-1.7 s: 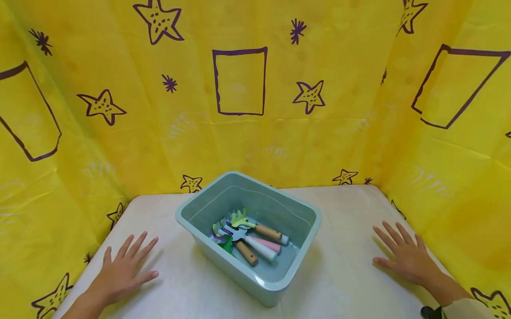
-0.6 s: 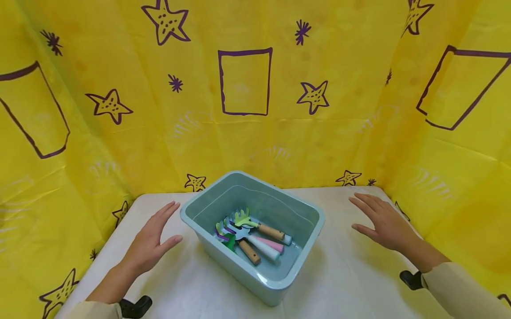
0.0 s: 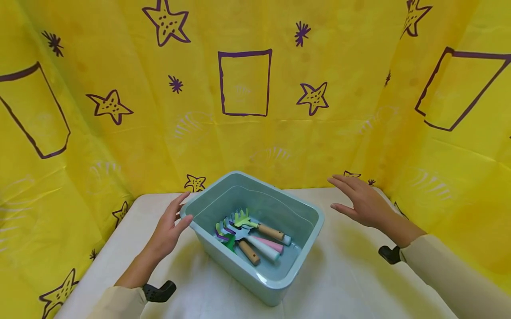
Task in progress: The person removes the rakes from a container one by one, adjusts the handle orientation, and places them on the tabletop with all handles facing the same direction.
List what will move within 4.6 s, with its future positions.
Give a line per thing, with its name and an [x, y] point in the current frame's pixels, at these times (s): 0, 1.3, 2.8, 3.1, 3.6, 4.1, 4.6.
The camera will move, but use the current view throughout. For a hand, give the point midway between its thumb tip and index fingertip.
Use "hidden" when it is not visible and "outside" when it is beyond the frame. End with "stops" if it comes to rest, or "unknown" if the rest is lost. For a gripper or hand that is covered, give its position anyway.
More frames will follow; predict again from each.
green rake with wooden handle: [261, 228] [261, 228] [261, 228] [258, 229] [256, 232] [247, 220] [249, 197]
right hand: [329, 195] [255, 186] [243, 221] [248, 231] [249, 237] [246, 226] [248, 207]

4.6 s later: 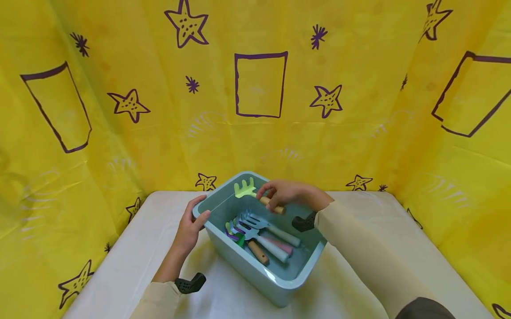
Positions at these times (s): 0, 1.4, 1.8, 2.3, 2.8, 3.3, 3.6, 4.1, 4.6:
green rake with wooden handle: [260, 197] [334, 199] [341, 222] [342, 230] [340, 231] [339, 226] [337, 216] [334, 209] [335, 208]
right hand: [260, 207] [331, 205] [337, 228] [336, 236] [341, 244] [341, 241] [340, 230] [339, 222] [339, 221]

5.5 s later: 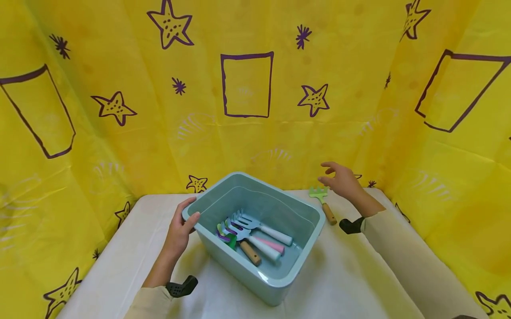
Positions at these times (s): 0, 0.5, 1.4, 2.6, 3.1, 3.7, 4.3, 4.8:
light blue rake: [253, 240] [253, 240] [253, 240] [253, 240] [252, 243] [246, 223] [243, 223] [243, 205]
right hand: [319, 172] [282, 157] [232, 199] [240, 244] [239, 246] [245, 228] [240, 229] [241, 214]

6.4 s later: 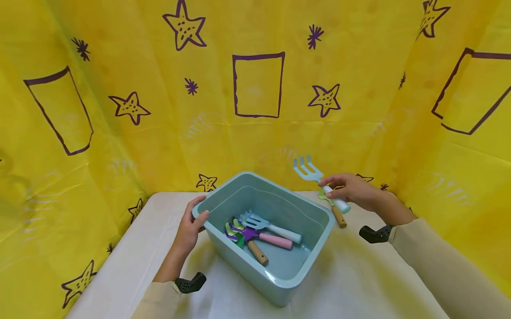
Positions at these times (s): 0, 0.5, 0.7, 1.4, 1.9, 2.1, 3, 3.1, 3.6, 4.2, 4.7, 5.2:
light blue rake: [323, 184] [344, 207] [355, 217] [361, 228] [359, 221] [357, 219] stops
right hand: [321, 192] [341, 213] [351, 224] [360, 233] [359, 227] [359, 225] [358, 224] [359, 222] [349, 197] [320, 167] [283, 158] [254, 178]

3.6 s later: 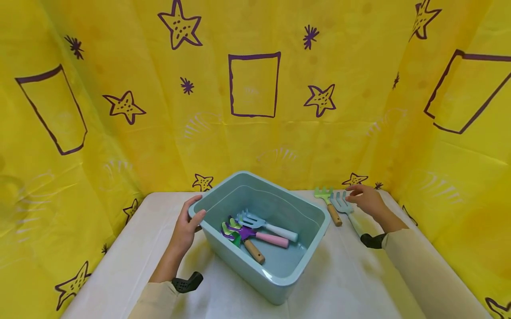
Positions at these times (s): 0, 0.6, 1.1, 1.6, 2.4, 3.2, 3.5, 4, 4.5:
right hand: [344, 196] [316, 166] [279, 158] [250, 177] [246, 209] [253, 234] [252, 234] [250, 238] [252, 223]

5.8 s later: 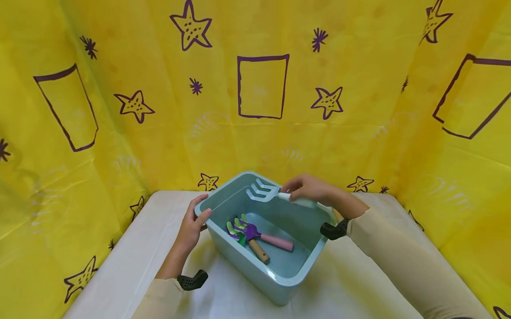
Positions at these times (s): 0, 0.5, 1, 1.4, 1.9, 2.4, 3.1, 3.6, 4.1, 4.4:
light blue rake: [281, 195] [307, 183] [340, 191] [360, 203] [378, 218] [384, 225] stops
right hand: [283, 197] [310, 189] [342, 194] [362, 205] [381, 221] [388, 228] [390, 233] [393, 240] [396, 250] [394, 247]

